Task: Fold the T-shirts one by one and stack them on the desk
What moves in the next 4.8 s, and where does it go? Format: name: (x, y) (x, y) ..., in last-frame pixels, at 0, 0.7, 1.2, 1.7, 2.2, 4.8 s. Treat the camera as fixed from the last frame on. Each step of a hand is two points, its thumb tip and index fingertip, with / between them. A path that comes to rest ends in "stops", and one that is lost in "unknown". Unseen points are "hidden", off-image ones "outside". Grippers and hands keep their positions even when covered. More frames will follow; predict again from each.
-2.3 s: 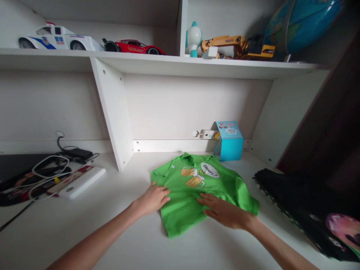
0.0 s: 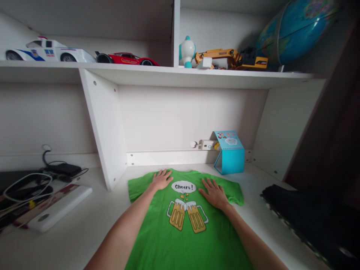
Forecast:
green T-shirt with beer mug print: (187, 222) (190, 258) (190, 258) (190, 258) (190, 258) (207, 227)
left hand: (174, 178)/(172, 172) (161, 234)/(160, 209) unknown
right hand: (200, 190)/(204, 180) (205, 216)/(211, 199) unknown

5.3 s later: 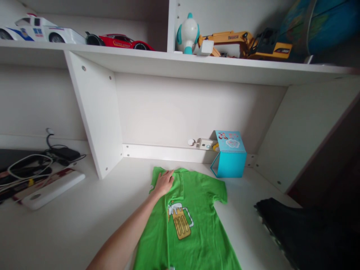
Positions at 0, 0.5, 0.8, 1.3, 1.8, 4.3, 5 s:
green T-shirt with beer mug print: (186, 221) (186, 221) (181, 223) (184, 224) (186, 228) (169, 237) (167, 238)
left hand: (173, 177)/(175, 171) (173, 176)/(174, 170) (173, 176)/(173, 169) (181, 184)/(178, 172) (178, 176)/(178, 170) (180, 187)/(174, 173) unknown

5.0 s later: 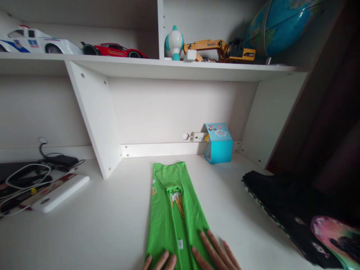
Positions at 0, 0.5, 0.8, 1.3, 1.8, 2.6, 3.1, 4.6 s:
green T-shirt with beer mug print: (174, 214) (181, 228) (182, 208) (183, 208) (186, 160) (179, 206) (209, 209) (323, 193)
right hand: outside/(192, 249) (227, 262)/(215, 241) (194, 183)/(194, 184) (193, 180)/(194, 177) (209, 157)/(209, 155) (189, 190)/(187, 181) (214, 225)/(221, 237) (355, 186)/(351, 180)

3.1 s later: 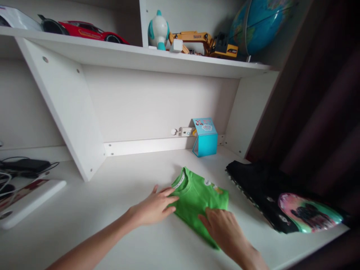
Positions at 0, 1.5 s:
green T-shirt with beer mug print: (198, 201) (289, 175)
left hand: (172, 207)/(180, 201) (271, 183)/(262, 161)
right hand: (203, 215)/(209, 225) (311, 168)/(308, 163)

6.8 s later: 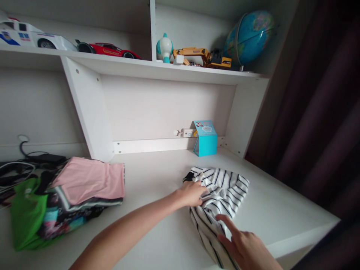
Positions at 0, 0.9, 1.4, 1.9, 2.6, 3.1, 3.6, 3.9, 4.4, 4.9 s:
white T-shirt with black stripes: (218, 206) (194, 228) (186, 143) (177, 206) (175, 201) (178, 166) (181, 136) (189, 155) (188, 184) (188, 184)
left hand: (202, 203)/(207, 196) (143, 224)/(145, 231) (127, 154)/(134, 152) (118, 243)/(125, 242) (114, 218)/(122, 217) unknown
right hand: (220, 235)/(215, 222) (237, 211)/(236, 211) (249, 150)/(250, 145) (241, 231)/(237, 224) (252, 243)/(251, 238) unknown

